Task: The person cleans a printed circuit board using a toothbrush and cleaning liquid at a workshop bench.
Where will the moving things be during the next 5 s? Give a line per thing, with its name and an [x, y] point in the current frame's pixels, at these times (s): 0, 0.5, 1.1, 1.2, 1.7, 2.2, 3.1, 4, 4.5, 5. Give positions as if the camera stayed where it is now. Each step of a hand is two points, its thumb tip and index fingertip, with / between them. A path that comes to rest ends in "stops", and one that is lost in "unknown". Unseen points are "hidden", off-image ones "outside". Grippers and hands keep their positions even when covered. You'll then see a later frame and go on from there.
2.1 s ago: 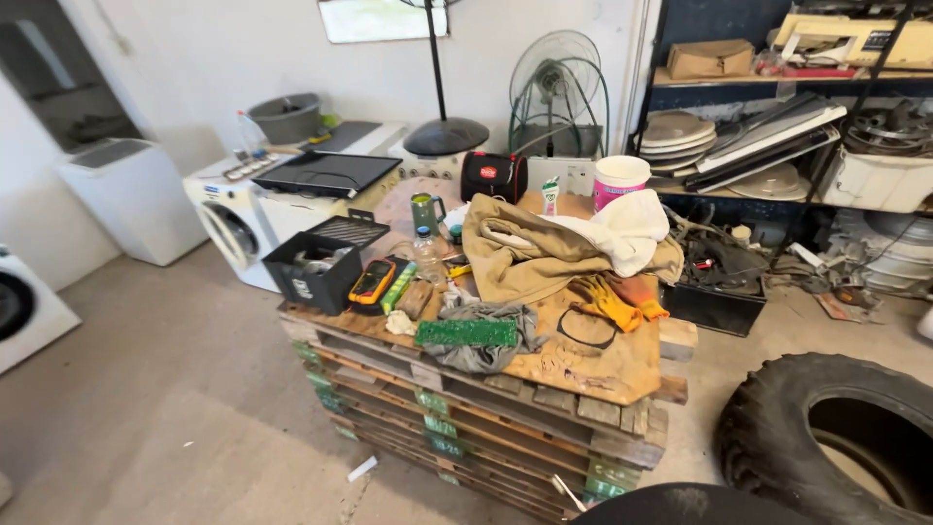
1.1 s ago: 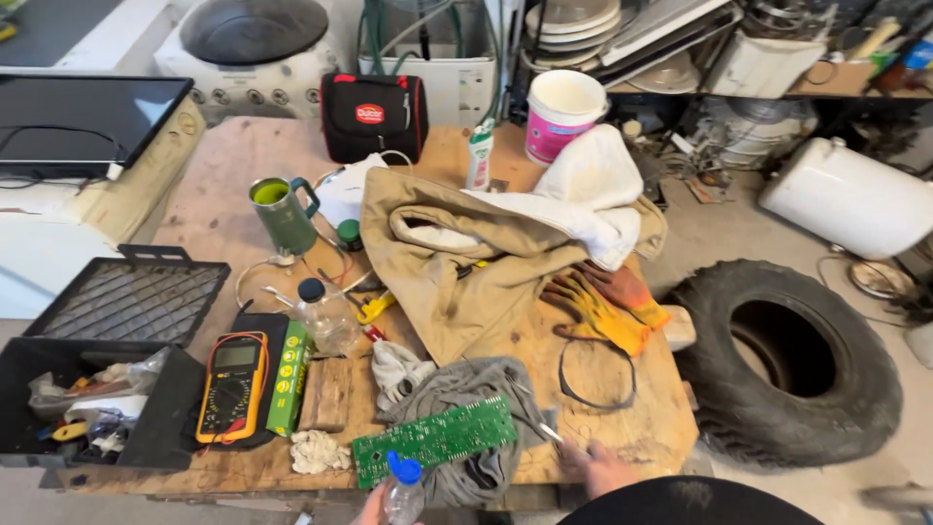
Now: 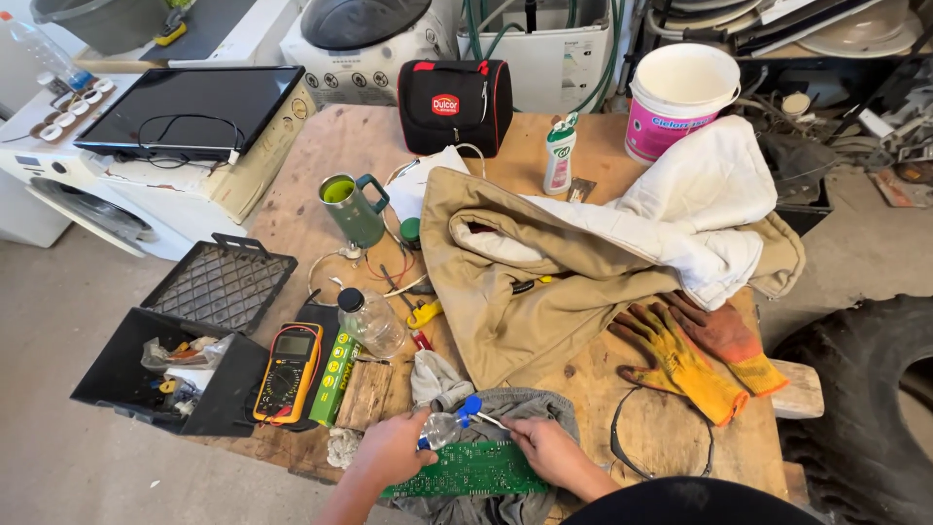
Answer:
white toothbrush: [493, 421] [493, 426] [495, 419] [502, 419] [581, 428] [509, 445] [492, 435] [473, 456] [494, 458] [483, 451]
clear plastic bottle with blue flip cap: [443, 427] [454, 431] [439, 429] [421, 427] [276, 467] [275, 390] [295, 376] stops
left hand: [434, 461]/[427, 410] [436, 463]/[429, 418] [428, 463]/[419, 410] [426, 459]/[414, 406] [317, 470]/[279, 456] [328, 419]/[304, 391] [412, 447]/[410, 394] [410, 448]/[411, 396] [412, 454]/[419, 400] [417, 449]/[421, 397]
right hand: [513, 434]/[503, 420] [511, 437]/[500, 422] [519, 432]/[508, 418] [526, 436]/[514, 417] [598, 454]/[596, 429] [518, 478]/[518, 454] [496, 471]/[496, 446] [481, 493]/[477, 465] [501, 498]/[499, 466] [481, 488]/[486, 463]

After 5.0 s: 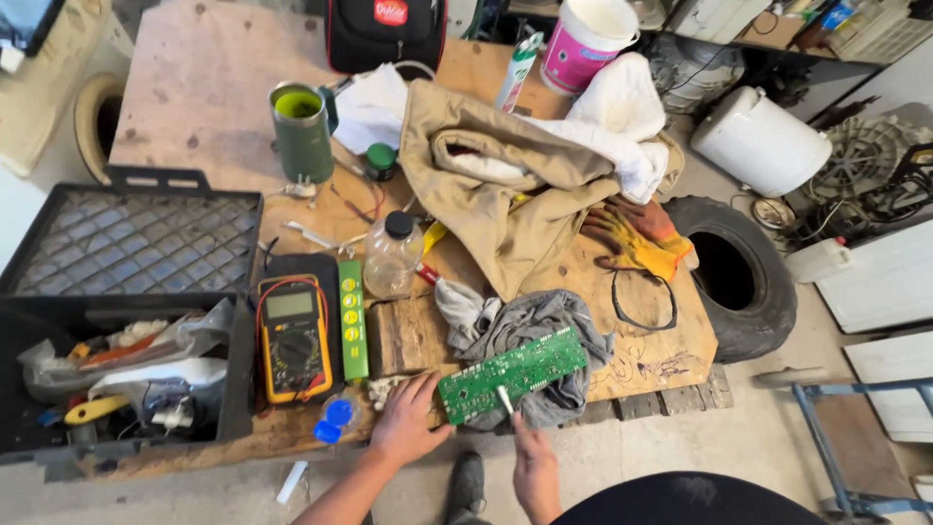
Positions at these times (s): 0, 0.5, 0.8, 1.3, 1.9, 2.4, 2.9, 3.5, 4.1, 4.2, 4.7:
white toothbrush: [507, 404] [499, 409] [502, 412] [483, 404] [476, 399] [479, 391] [469, 397] [478, 393] [463, 398] stops
left hand: [450, 429]/[436, 371] [454, 413]/[441, 356] [454, 413]/[443, 353] [453, 418]/[442, 359] stops
right hand: [518, 441]/[515, 415] [508, 443]/[505, 418] [510, 448]/[507, 423] [526, 399]/[505, 394] [509, 417]/[492, 402] [510, 401]/[492, 394] [506, 405]/[481, 393] [516, 393]/[491, 383] [513, 391]/[485, 386] [497, 398]/[474, 392] [500, 393]/[476, 386]

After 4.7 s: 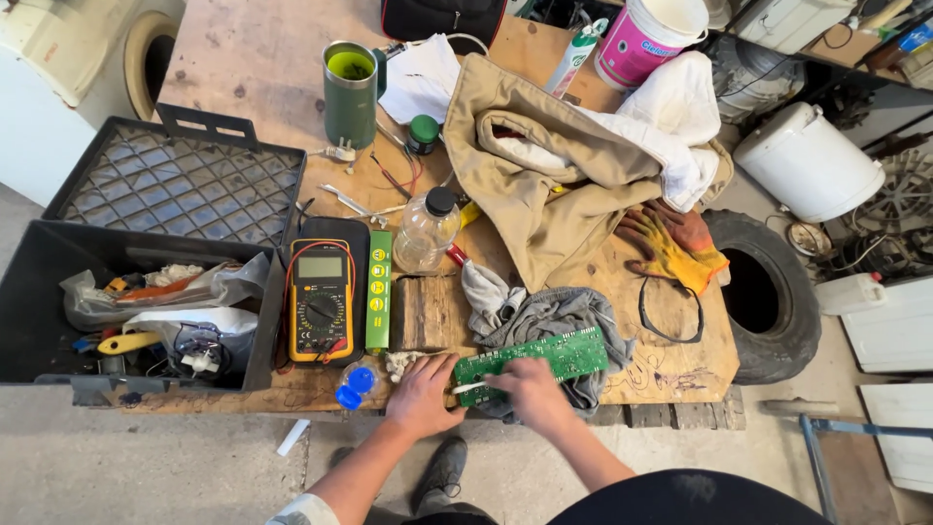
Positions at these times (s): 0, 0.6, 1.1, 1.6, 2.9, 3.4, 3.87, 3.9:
white toothbrush: [471, 386] [489, 387] [495, 397] [479, 387] [472, 377] [489, 369] [487, 370] [468, 381]
right hand: [514, 384]/[490, 376] [528, 388]/[511, 381] [520, 416]/[506, 401] [483, 432]/[481, 426] [483, 404]/[483, 401] [486, 402]/[485, 386] [491, 403]/[488, 400] [490, 405]/[486, 408]

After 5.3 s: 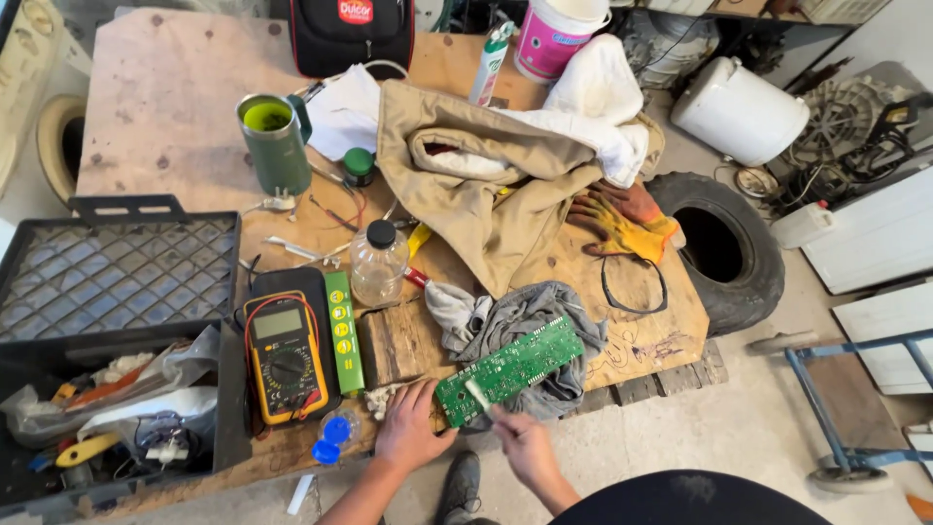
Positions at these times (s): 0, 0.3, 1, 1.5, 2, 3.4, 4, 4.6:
white toothbrush: [480, 398] [517, 370] [489, 390] [456, 397] [510, 361] [524, 367] [506, 360] [499, 416]
left hand: [453, 428]/[434, 378] [451, 429]/[433, 376] [451, 433]/[433, 379] [454, 421]/[436, 371] [445, 414]/[426, 361] [442, 422]/[419, 365] [432, 437]/[410, 381] [412, 475]/[385, 422]
right hand: [498, 423]/[490, 417] [515, 404]/[512, 388] [507, 417]/[508, 402] [472, 422]/[468, 405] [511, 400]/[506, 395] [543, 384]/[538, 369] [531, 376]/[521, 366] [541, 412]/[524, 404]

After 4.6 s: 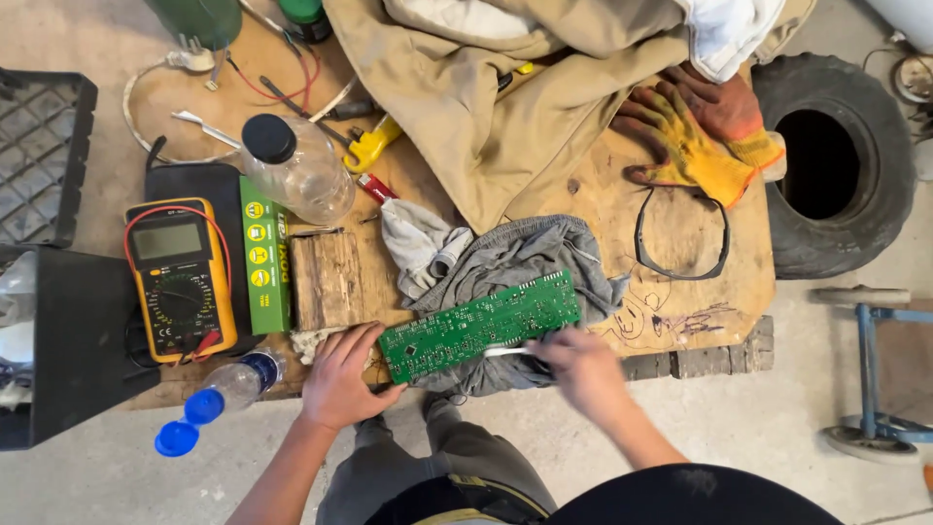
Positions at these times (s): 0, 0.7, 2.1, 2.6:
white toothbrush: [507, 351] [492, 341] [572, 269] [474, 311]
left hand: [399, 384]/[380, 324] [402, 383]/[379, 322] [400, 351]/[356, 299] [382, 334]/[336, 274]
right hand: [557, 360]/[539, 347] [538, 362]/[530, 364] [572, 309]/[578, 287] [577, 365]/[578, 352]

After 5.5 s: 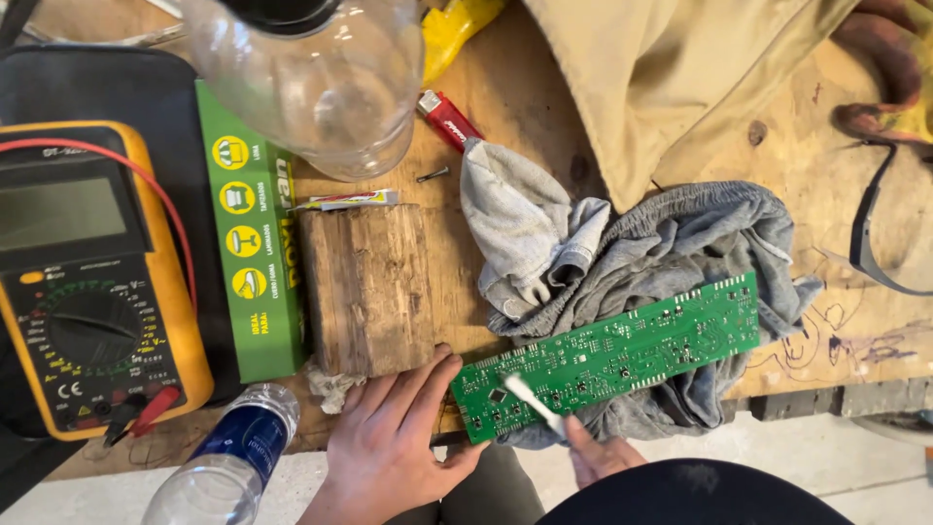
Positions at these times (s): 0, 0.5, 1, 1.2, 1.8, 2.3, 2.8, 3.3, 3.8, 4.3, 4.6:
white toothbrush: hidden [512, 419] [585, 384] [584, 381] [582, 387] [609, 402] [661, 387] [539, 394] [562, 371] [535, 358] [538, 363]
left hand: [477, 437]/[451, 356] [470, 444]/[445, 360] [473, 442]/[454, 355] [477, 441]/[458, 353] [476, 441]/[462, 352] [477, 434]/[466, 343] [487, 428]/[476, 335] [493, 428]/[479, 334] [487, 423]/[474, 339] stops

